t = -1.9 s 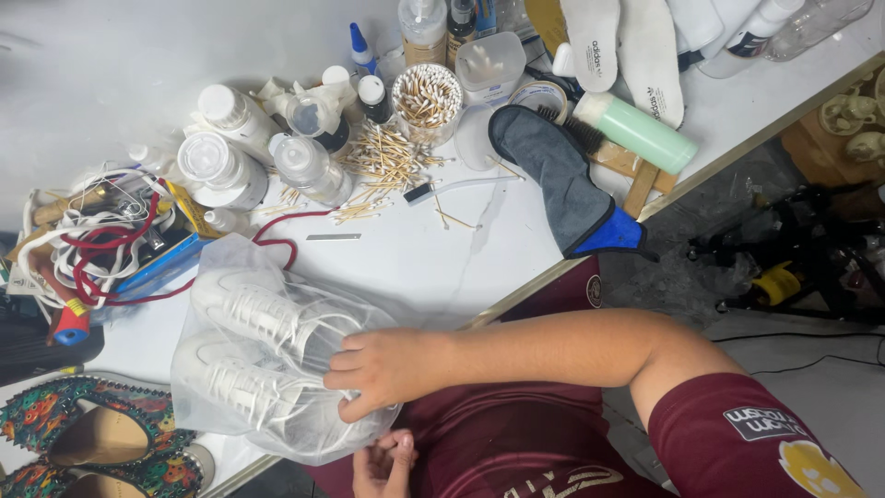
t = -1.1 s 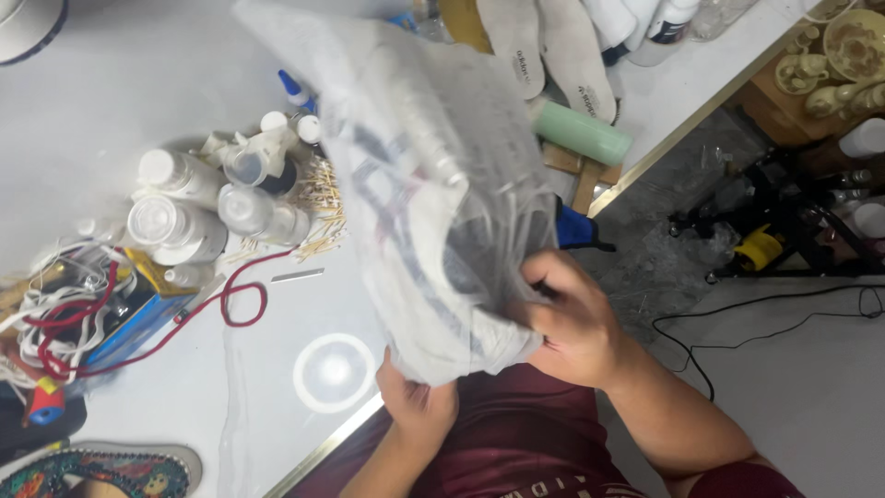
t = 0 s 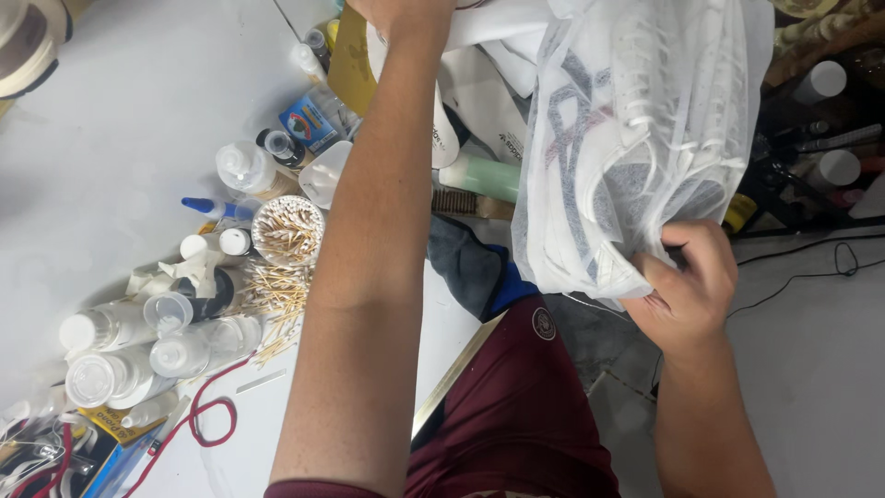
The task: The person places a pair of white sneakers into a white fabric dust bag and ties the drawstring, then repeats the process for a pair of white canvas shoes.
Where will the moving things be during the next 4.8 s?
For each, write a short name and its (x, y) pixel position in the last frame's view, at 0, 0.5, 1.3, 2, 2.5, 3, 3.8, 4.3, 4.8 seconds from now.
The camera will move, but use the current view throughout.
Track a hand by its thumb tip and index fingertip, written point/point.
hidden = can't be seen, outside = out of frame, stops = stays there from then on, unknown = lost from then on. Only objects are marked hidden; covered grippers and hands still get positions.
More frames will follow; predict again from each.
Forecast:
white sneakers packed in a dust bag: (643, 145) (633, 134) (439, 124) (458, 171) stops
white canvas shoe with red trim: hidden hidden (285, 495) (282, 461) (263, 488) stops
white canvas shoe with red trim and paper tag: hidden hidden outside (348, 448) outside stops
white fabric drawstring dust bag: hidden hidden hidden (488, 34) (455, 17) outside outside outside hidden
folded white fabric dust bag: hidden hidden hidden hidden hidden (458, 3) (423, 5) outside (428, 24)
right hand: (596, 261)/(639, 259) (579, 252)/(625, 235) (468, 214)/(449, 198) (521, 152)/(528, 133) (528, 34)/(527, 12) (523, 50)/(537, 20) outside outside unknown

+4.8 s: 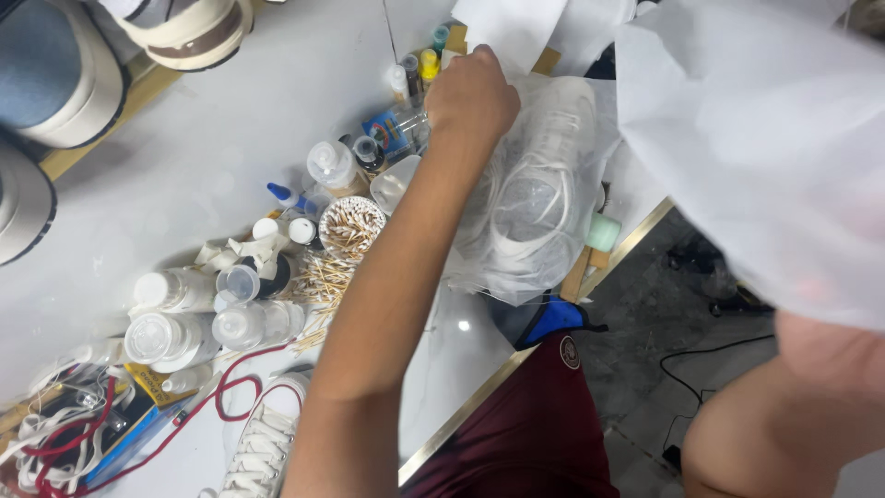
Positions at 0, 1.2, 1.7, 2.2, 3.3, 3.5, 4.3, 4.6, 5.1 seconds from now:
white canvas shoe with red trim: (267, 443) (267, 443) (267, 443) (267, 443) (267, 443) (267, 443) (288, 485) (361, 465) outside
white canvas shoe with red trim and paper tag: (307, 441) (307, 441) (307, 441) (307, 441) (307, 441) (307, 441) (359, 433) (384, 356) (399, 329)
white fabric drawstring dust bag: hidden (313, 490) (333, 452) (299, 467) outside outside outside outside outside
left hand: (502, 82)/(486, 48) outside outside (367, 423)/(350, 406) outside outside outside outside outside

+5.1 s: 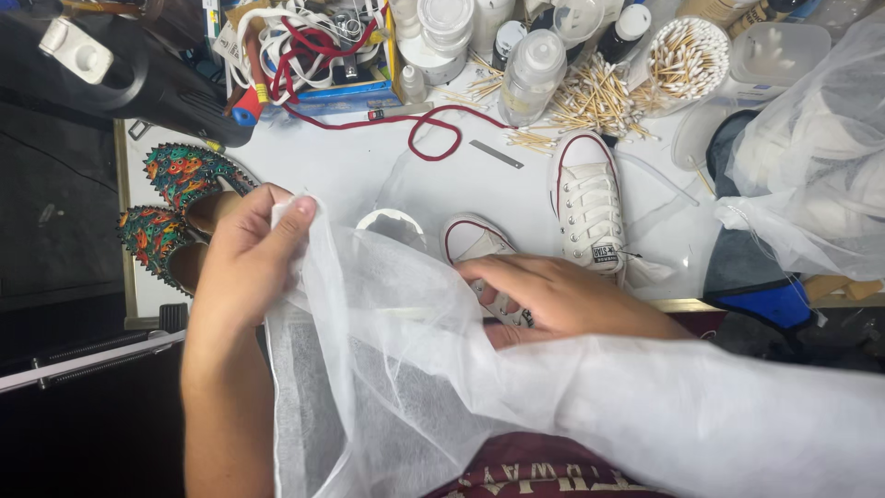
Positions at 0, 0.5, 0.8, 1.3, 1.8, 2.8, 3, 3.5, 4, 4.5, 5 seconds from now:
white canvas shoe with red trim: (487, 270) (558, 317) stops
white fabric drawstring dust bag: (470, 367) (389, 330) (408, 340) (345, 213) (371, 242) (372, 205) (382, 218) (399, 228) (393, 219) (416, 217) (426, 212)
left hand: (298, 207)/(296, 216) (150, 316)/(149, 312) (236, 386)/(238, 384) (388, 369)/(370, 321) (393, 264)/(381, 232) (411, 205)/(391, 180) (397, 212)/(380, 192) (257, 231)/(306, 216) (419, 199)/(387, 161) (449, 211)/(433, 180) (470, 190)/(459, 172)
right hand: (485, 338)/(459, 271) (494, 256)/(449, 212) (388, 143)/(383, 144) (243, 221)/(217, 216) (307, 287)/(281, 287) (449, 196)/(466, 181) (444, 191)/(453, 184) (476, 172)/(467, 155) (482, 182)/(483, 134) (599, 284)/(634, 260) (616, 269)/(642, 240)

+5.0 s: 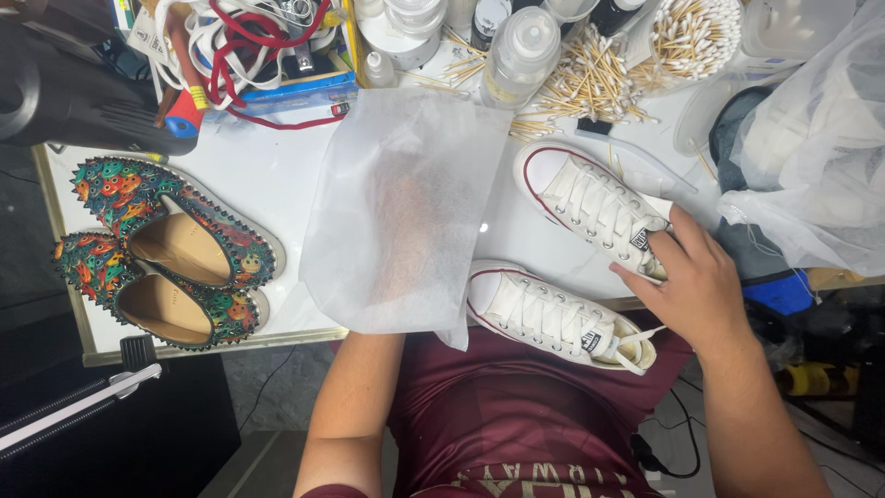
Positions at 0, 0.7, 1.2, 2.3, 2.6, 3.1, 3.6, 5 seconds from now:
white canvas shoe with red trim: (556, 318) (556, 318) (556, 318) (552, 317) (594, 306) (468, 270) (466, 262) (474, 264)
white canvas shoe with red trim and paper tag: (603, 212) (580, 232) (537, 220) (510, 186) stops
white fabric drawstring dust bag: (408, 214) (406, 219) (402, 221) (392, 223) (388, 216) (407, 223) (385, 216) (389, 218)
left hand: (457, 187)/(444, 166) (455, 202)/(446, 179) (434, 232)/(434, 207) (407, 230)/(411, 210) (398, 240)/(400, 219) (435, 292)/(433, 279) (425, 258)/(429, 241) (424, 264)/(427, 242)
right hand: (621, 270)/(651, 239) (644, 280)/(648, 243) (590, 263)/(598, 233) (612, 339)/(606, 300) (677, 308)/(659, 289) (534, 262)/(524, 248) (527, 252)/(552, 213) (600, 165)/(590, 148)

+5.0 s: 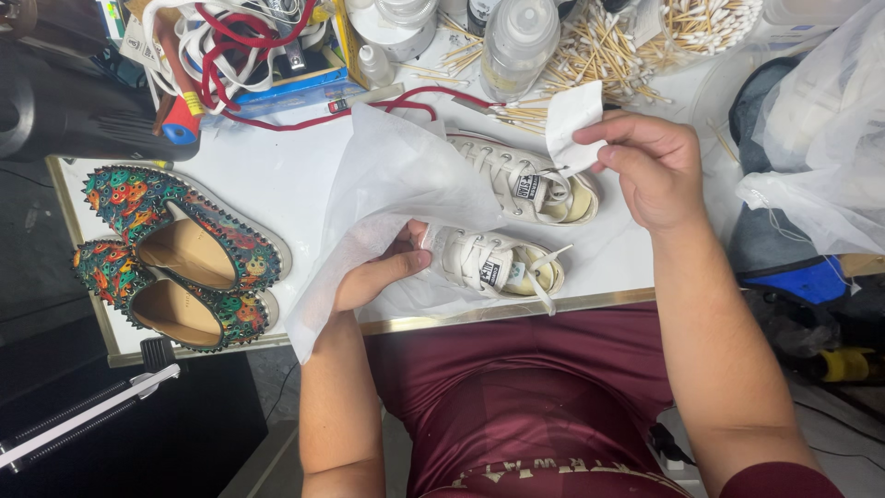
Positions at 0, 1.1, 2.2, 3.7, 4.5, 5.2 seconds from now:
white canvas shoe with red trim: (474, 260) (474, 260) (448, 287) (452, 266) (440, 296) (445, 222)
white canvas shoe with red trim and paper tag: (512, 180) (512, 180) (467, 215) (483, 195) (463, 228) (478, 189)
white fabric drawstring dust bag: (387, 214) (368, 222) (371, 216) (436, 218) (462, 246) (478, 204)
left hand: (424, 260)/(426, 238) (391, 187)/(374, 183) (384, 87)/(373, 92) (445, 319)/(428, 289) (516, 402)/(443, 393) (492, 344)/(447, 321)
right hand: (603, 155)/(592, 137) (579, 212)/(588, 176) (521, 274)/(506, 263) (520, 244)/(519, 232) (483, 268)/(472, 256) (498, 250)/(490, 232)

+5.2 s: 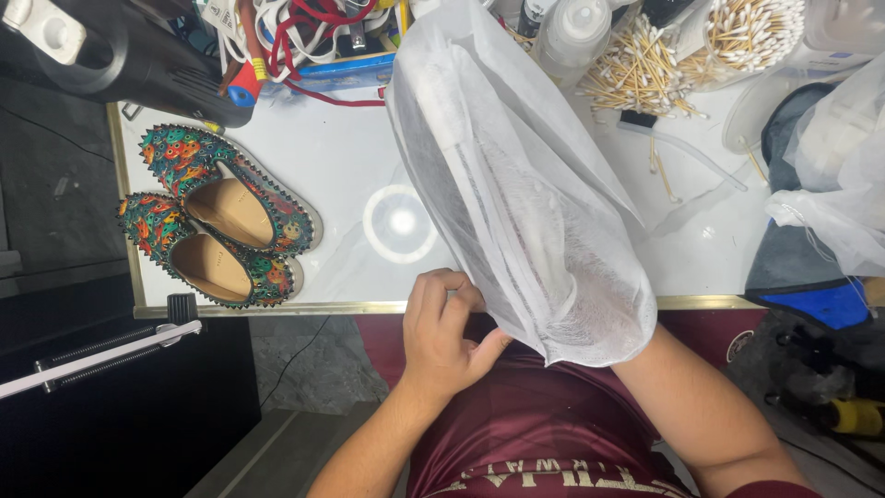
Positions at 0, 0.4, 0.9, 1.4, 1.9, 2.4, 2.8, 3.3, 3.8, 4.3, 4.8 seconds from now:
white canvas shoe with red trim: (484, 208) (499, 204) (489, 205) (415, 189) (426, 256) (445, 233) stops
white canvas shoe with red trim and paper tag: (519, 180) (555, 184) (524, 191) (478, 120) (437, 189) (447, 170) stops
white fabric drawstring dust bag: (519, 194) (527, 184) (530, 240) (485, 223) (539, 246) (569, 228) (573, 221) (563, 226) (588, 231) stops
left hand: (518, 331)/(478, 303) (463, 352)/(447, 347) (502, 470)/(486, 460) (532, 468)/(543, 423) (553, 340)/(576, 367) (551, 384)/(560, 368) (692, 157)/(719, 134) (749, 174)/(749, 166) (793, 189)/(773, 169) (763, 185)/(744, 178) (758, 185)/(741, 180)
right hand: (532, 242)/(525, 223) (516, 230)/(506, 209) (505, 263)/(494, 239) (526, 232)/(515, 201) (496, 253)/(482, 227) (632, 233)/(606, 210) (800, 203)/(823, 158) (766, 232)/(763, 215) (803, 159)/(798, 164) (769, 146)/(756, 139) (770, 144)/(754, 155)

